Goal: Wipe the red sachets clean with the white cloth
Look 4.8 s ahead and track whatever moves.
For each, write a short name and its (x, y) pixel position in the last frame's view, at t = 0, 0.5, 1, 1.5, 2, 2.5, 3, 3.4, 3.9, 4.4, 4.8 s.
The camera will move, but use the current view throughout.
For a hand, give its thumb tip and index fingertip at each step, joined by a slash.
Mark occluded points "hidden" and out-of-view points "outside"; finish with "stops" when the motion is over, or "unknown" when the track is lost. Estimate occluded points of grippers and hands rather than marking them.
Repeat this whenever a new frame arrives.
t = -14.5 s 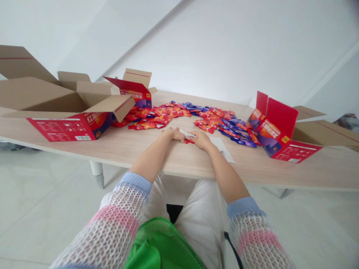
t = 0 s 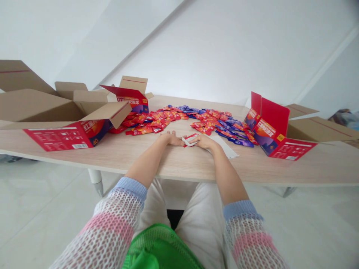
white cloth: (192, 140) (209, 135) (205, 129) (197, 129) (190, 144) (202, 147) (214, 135) (190, 137) (193, 134) (182, 135) (194, 140)
red sachet: hidden (193, 140) (195, 143) (190, 140) (186, 145) (187, 144) (190, 141) (185, 141) stops
right hand: (194, 146)/(188, 144) (204, 135)/(204, 136) (207, 129)/(207, 124) (200, 125)/(197, 120) (187, 145)/(188, 147) (200, 150)/(200, 149) (215, 134)/(216, 132) (191, 133)/(189, 128) (194, 137)/(191, 133) (184, 136)/(180, 127) (193, 133)/(193, 134)

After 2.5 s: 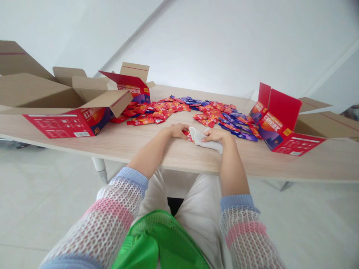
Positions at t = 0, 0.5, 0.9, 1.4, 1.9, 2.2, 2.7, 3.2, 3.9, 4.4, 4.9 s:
white cloth: (203, 140) (216, 127) (192, 129) (194, 126) (183, 126) (196, 132) (205, 130) (204, 131) (203, 126) (205, 128) (207, 131)
red sachet: (188, 135) (192, 133) (187, 132) (186, 129) (186, 131) (187, 132) (156, 127) (124, 122) (126, 131) stops
red sachet: hidden hidden hidden hidden hidden hidden hidden hidden hidden (195, 116) (182, 135)
left hand: (187, 141)/(191, 133) (186, 138)/(188, 130) (189, 134)/(189, 132) (186, 131)/(186, 133) unknown
right hand: (202, 142)/(201, 142) (217, 126)/(219, 124) (193, 125)/(191, 119) (196, 129)/(193, 124) (186, 127)/(181, 118) (195, 125)/(195, 126) (210, 118)/(210, 121) (208, 120)/(209, 123) (208, 115)/(207, 119) (211, 116)/(209, 120) (214, 118)/(213, 121)

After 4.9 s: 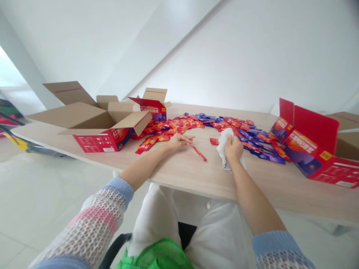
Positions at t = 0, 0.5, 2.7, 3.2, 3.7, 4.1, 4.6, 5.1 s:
white cloth: (224, 146) (225, 143) (221, 158) (214, 156) (206, 158) (210, 147) (216, 148) (205, 152)
red sachet: (197, 151) (200, 152) (204, 154) (200, 153) (202, 153) (203, 154) (201, 151) (200, 155)
left hand: (192, 142)/(194, 141) (200, 157)/(201, 142) (199, 161)/(203, 144) (199, 162)/(205, 145) unknown
right hand: (231, 134)/(230, 137) (227, 134)/(230, 135) (210, 150)/(210, 148) (207, 142)/(205, 140) (199, 155)/(198, 151) (211, 144)/(211, 143) (213, 139)/(213, 139) (200, 148)/(202, 146)

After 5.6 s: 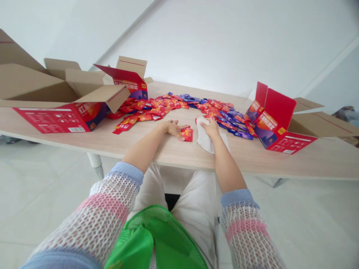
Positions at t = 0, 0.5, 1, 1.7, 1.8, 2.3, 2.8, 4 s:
white cloth: (204, 134) (195, 138) (201, 133) (191, 139) (193, 139) (200, 136) (193, 137) hidden
right hand: (200, 123)/(205, 119) (187, 132)/(191, 127) (195, 119)/(198, 118) (184, 132)/(184, 129) (185, 130)/(186, 128) (194, 126)/(197, 124) (186, 131)/(188, 127) unknown

